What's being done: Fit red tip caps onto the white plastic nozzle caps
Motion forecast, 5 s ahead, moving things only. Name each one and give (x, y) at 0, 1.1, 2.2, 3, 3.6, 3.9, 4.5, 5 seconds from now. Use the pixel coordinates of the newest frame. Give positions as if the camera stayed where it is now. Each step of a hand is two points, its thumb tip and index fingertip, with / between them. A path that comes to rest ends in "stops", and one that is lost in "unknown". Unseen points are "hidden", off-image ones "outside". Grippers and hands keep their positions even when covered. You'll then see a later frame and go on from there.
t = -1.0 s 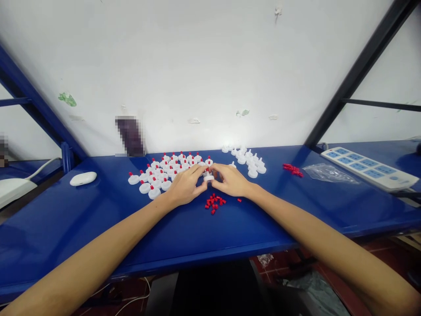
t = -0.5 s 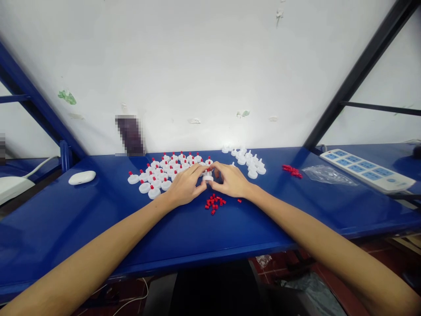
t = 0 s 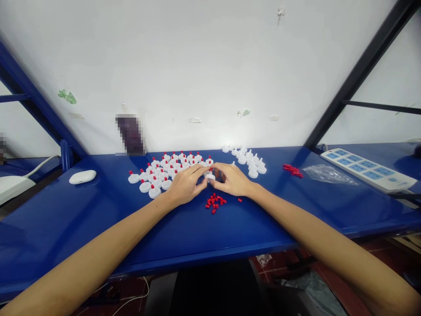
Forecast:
white plastic nozzle cap: (210, 176) (210, 184) (208, 185) (207, 182) (207, 180) (208, 183) (208, 178) (208, 173)
red tip cap: (211, 169) (209, 176) (207, 177) (207, 174) (210, 173) hidden hidden hidden
white plastic nozzle cap: (234, 164) (234, 164) (234, 164) (234, 164) (234, 164) (234, 164) (230, 168) (218, 172)
left hand: (205, 178)/(211, 169) (208, 186)/(212, 168) (207, 188)/(207, 179) (204, 186)/(211, 167) (204, 180)/(212, 172) (202, 176)/(210, 170) (208, 182)/(208, 182) (203, 177)/(205, 172)
right hand: (211, 182)/(208, 172) (211, 187)/(208, 179) (204, 191)/(204, 180) (211, 186)/(203, 174) (212, 176)/(213, 182) (210, 177)/(215, 182) (231, 159)/(230, 159) (222, 169)/(220, 171)

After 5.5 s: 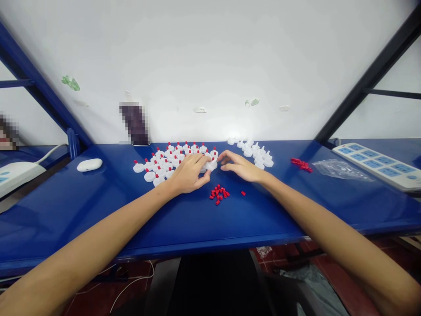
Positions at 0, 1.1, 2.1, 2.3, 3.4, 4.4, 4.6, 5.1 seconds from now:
white plastic nozzle cap: (212, 165) (213, 165) (217, 176) (216, 174) (214, 174) (215, 177) stops
red tip cap: hidden (216, 183) (221, 162) (219, 164) (213, 165) stops
left hand: (209, 171)/(211, 165) (212, 173)/(215, 164) (213, 176)/(215, 176) (211, 175)/(213, 175) (212, 177)/(215, 157) (214, 180)/(212, 172) stops
right hand: (222, 167)/(221, 162) (219, 185)/(216, 184) (220, 160)/(221, 164) (219, 163)/(220, 168) (219, 178)/(211, 167) (218, 181)/(214, 175) stops

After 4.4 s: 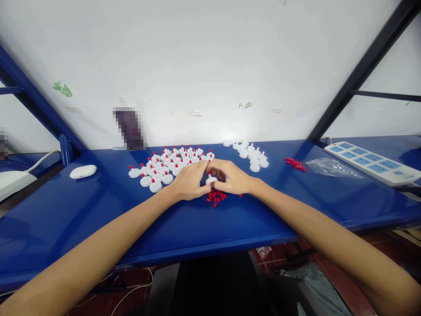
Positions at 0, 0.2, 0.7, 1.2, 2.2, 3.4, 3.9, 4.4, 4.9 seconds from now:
white plastic nozzle cap: (211, 180) (211, 180) (209, 181) (210, 182) (211, 175) (208, 176) (201, 169) (202, 169) (205, 167)
left hand: (211, 183)/(208, 175) (211, 183)/(208, 174) (213, 183)/(208, 174) (215, 186)/(208, 178) (196, 168)/(202, 166) (212, 180)/(207, 174) (205, 169)/(206, 162) stops
right hand: (215, 184)/(210, 178) (216, 183)/(207, 175) (215, 186)/(208, 176) (215, 188)/(211, 179) (212, 171)/(211, 169) (213, 174)/(209, 171) (215, 186)/(216, 188) (217, 181)/(215, 183) (214, 186)/(211, 183)

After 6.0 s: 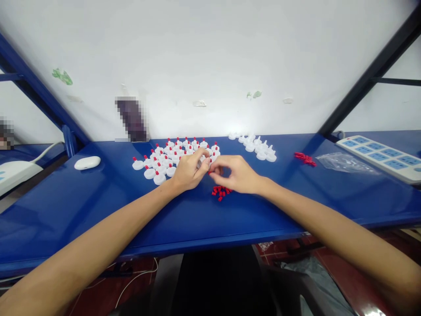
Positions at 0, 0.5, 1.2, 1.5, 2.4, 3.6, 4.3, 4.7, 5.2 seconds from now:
white plastic nozzle cap: (203, 161) (210, 163) (211, 162) (209, 161) (217, 171) (216, 176) (216, 173) (213, 170) (210, 166)
red tip cap: (210, 173) (217, 157) (217, 155) (216, 157) (218, 162) (215, 167) (216, 165) hidden hidden
left hand: (209, 160)/(209, 162) (213, 165)/(216, 159) (214, 167)/(217, 155) (217, 168)/(216, 155) (214, 175)/(220, 162) (218, 179)/(220, 164) (209, 170)/(216, 166) (213, 172)/(220, 172) (200, 163)/(206, 164)
right hand: (212, 176)/(212, 176) (219, 157)/(218, 159) (220, 158)/(218, 160) (217, 158)/(217, 163) (220, 175)/(220, 169) (221, 179)/(221, 177) (216, 168)/(220, 173) (236, 147)/(237, 153) (255, 143)/(251, 139)

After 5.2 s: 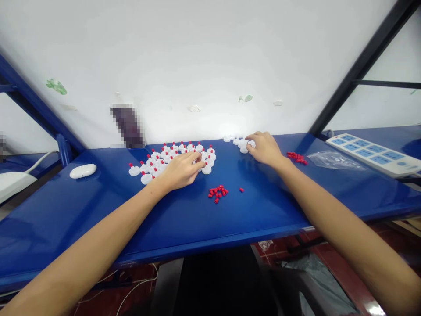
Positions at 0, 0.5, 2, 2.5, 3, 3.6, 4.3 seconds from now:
white plastic nozzle cap: (251, 145) (234, 155) (226, 161) stops
left hand: (196, 166)/(202, 167) (210, 180)/(211, 182) (215, 184)/(223, 185) (214, 183)/(221, 186) (215, 184)/(221, 186) (215, 185)/(221, 187) (222, 189)/(226, 189)
right hand: (249, 145)/(245, 141) (237, 151)/(231, 148) (226, 159)/(226, 159) (226, 159)/(226, 154) (226, 160)/(225, 151) (226, 161)/(223, 154) (226, 162)/(223, 155)

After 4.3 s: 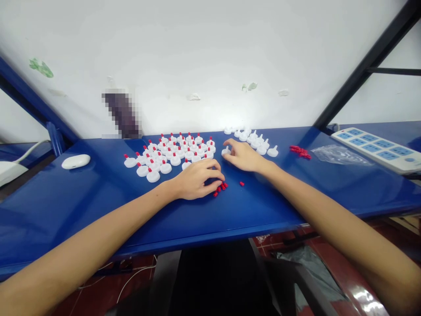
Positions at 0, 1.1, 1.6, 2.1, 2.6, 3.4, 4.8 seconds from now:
white plastic nozzle cap: (226, 153) (225, 153) (224, 151) (222, 154) (222, 154) (228, 154) (219, 160)
red tip cap: hidden hidden hidden (223, 183) (222, 183) (211, 158) (209, 151)
left hand: (221, 183)/(225, 183) (224, 185)/(224, 187) (222, 183)/(224, 185) (222, 184)/(223, 187) (222, 183)/(223, 185) (216, 163)/(214, 169) (214, 148)/(212, 155)
right hand: (226, 155)/(222, 148) (225, 154)/(224, 151) (226, 143)/(224, 149) (222, 146)/(223, 150) (222, 146)/(223, 150) (225, 161)/(220, 154) (213, 162)/(201, 145)

